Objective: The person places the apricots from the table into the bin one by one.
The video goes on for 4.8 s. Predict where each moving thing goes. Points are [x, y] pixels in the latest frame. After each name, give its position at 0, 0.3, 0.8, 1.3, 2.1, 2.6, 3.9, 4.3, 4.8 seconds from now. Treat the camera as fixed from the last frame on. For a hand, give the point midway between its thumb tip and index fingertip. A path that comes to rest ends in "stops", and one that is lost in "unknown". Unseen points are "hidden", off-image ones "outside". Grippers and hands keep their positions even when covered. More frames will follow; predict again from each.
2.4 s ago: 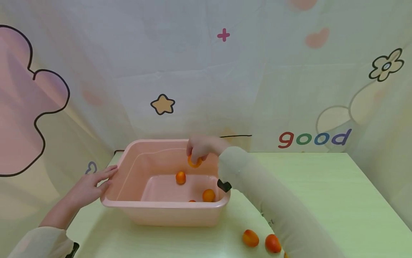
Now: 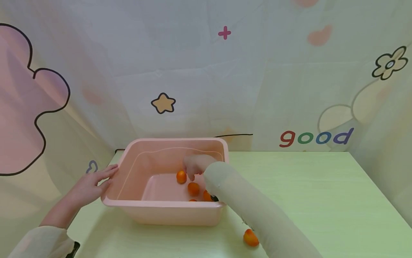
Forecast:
right hand: [191, 173] [189, 169] [188, 161] [200, 158] [224, 162] [237, 173] [243, 205] [243, 213] [245, 224]

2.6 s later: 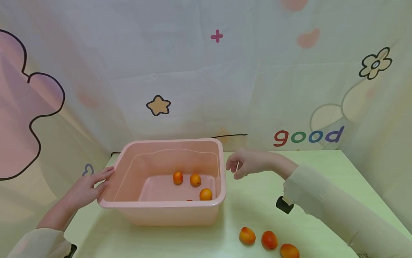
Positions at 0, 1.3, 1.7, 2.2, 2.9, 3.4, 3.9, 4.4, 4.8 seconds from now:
yellow-red apricot: [247, 236] [247, 236] [247, 236] [247, 236] [248, 236] [249, 225] [248, 204] [245, 187] [240, 174]
right hand: [231, 172] [238, 203] [239, 212] [240, 223] [242, 228] [246, 218] [245, 201] [242, 186] [238, 174]

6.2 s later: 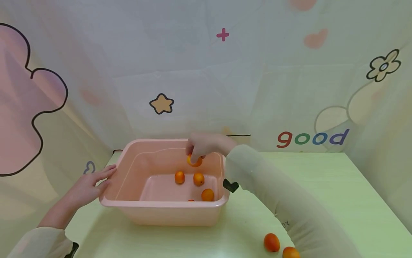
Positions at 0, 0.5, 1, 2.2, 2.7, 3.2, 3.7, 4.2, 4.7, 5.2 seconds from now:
yellow-red apricot: [194, 160] [188, 162] [187, 169] [191, 180] [195, 185] stops
right hand: [194, 159] [188, 161] [187, 168] [189, 175] [186, 172] [193, 156] [225, 171] [247, 196] [260, 220] [265, 232]

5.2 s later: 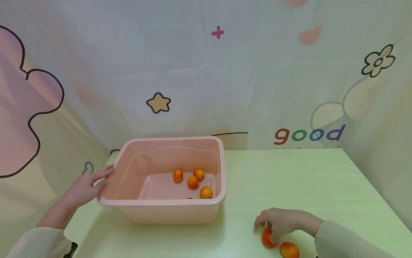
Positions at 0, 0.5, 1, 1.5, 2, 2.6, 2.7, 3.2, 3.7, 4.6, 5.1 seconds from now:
reddish apricot: [269, 239] [269, 238] [262, 212] [252, 184] [234, 166] [206, 158] [202, 157] [189, 156] [183, 160] [178, 173] [179, 178]
right hand: [263, 228] [266, 232] [257, 209] [249, 182] [232, 167] [206, 159] [202, 158] [190, 157] [184, 160] [179, 172] [180, 177]

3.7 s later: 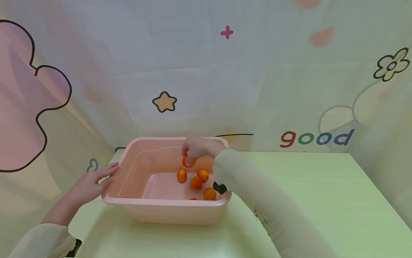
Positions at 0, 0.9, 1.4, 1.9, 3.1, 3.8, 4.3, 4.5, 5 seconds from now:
reddish apricot: [189, 161] [183, 173] [183, 179] [184, 194] stops
right hand: [189, 161] [183, 172] [185, 177] unknown

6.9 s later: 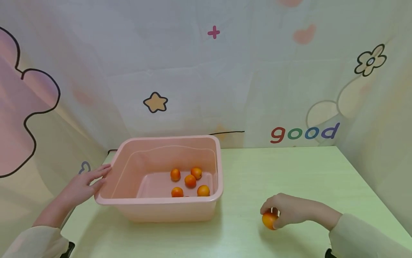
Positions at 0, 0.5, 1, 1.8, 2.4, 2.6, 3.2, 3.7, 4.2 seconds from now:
yellow-orange apricot: [270, 220] [254, 194] [232, 167] [194, 155] [184, 156] [181, 159] [175, 171] [175, 181] [176, 183]
right hand: [265, 216] [251, 193] [230, 169] [195, 155] [185, 156] [182, 159] [177, 165] [175, 167] [173, 164]

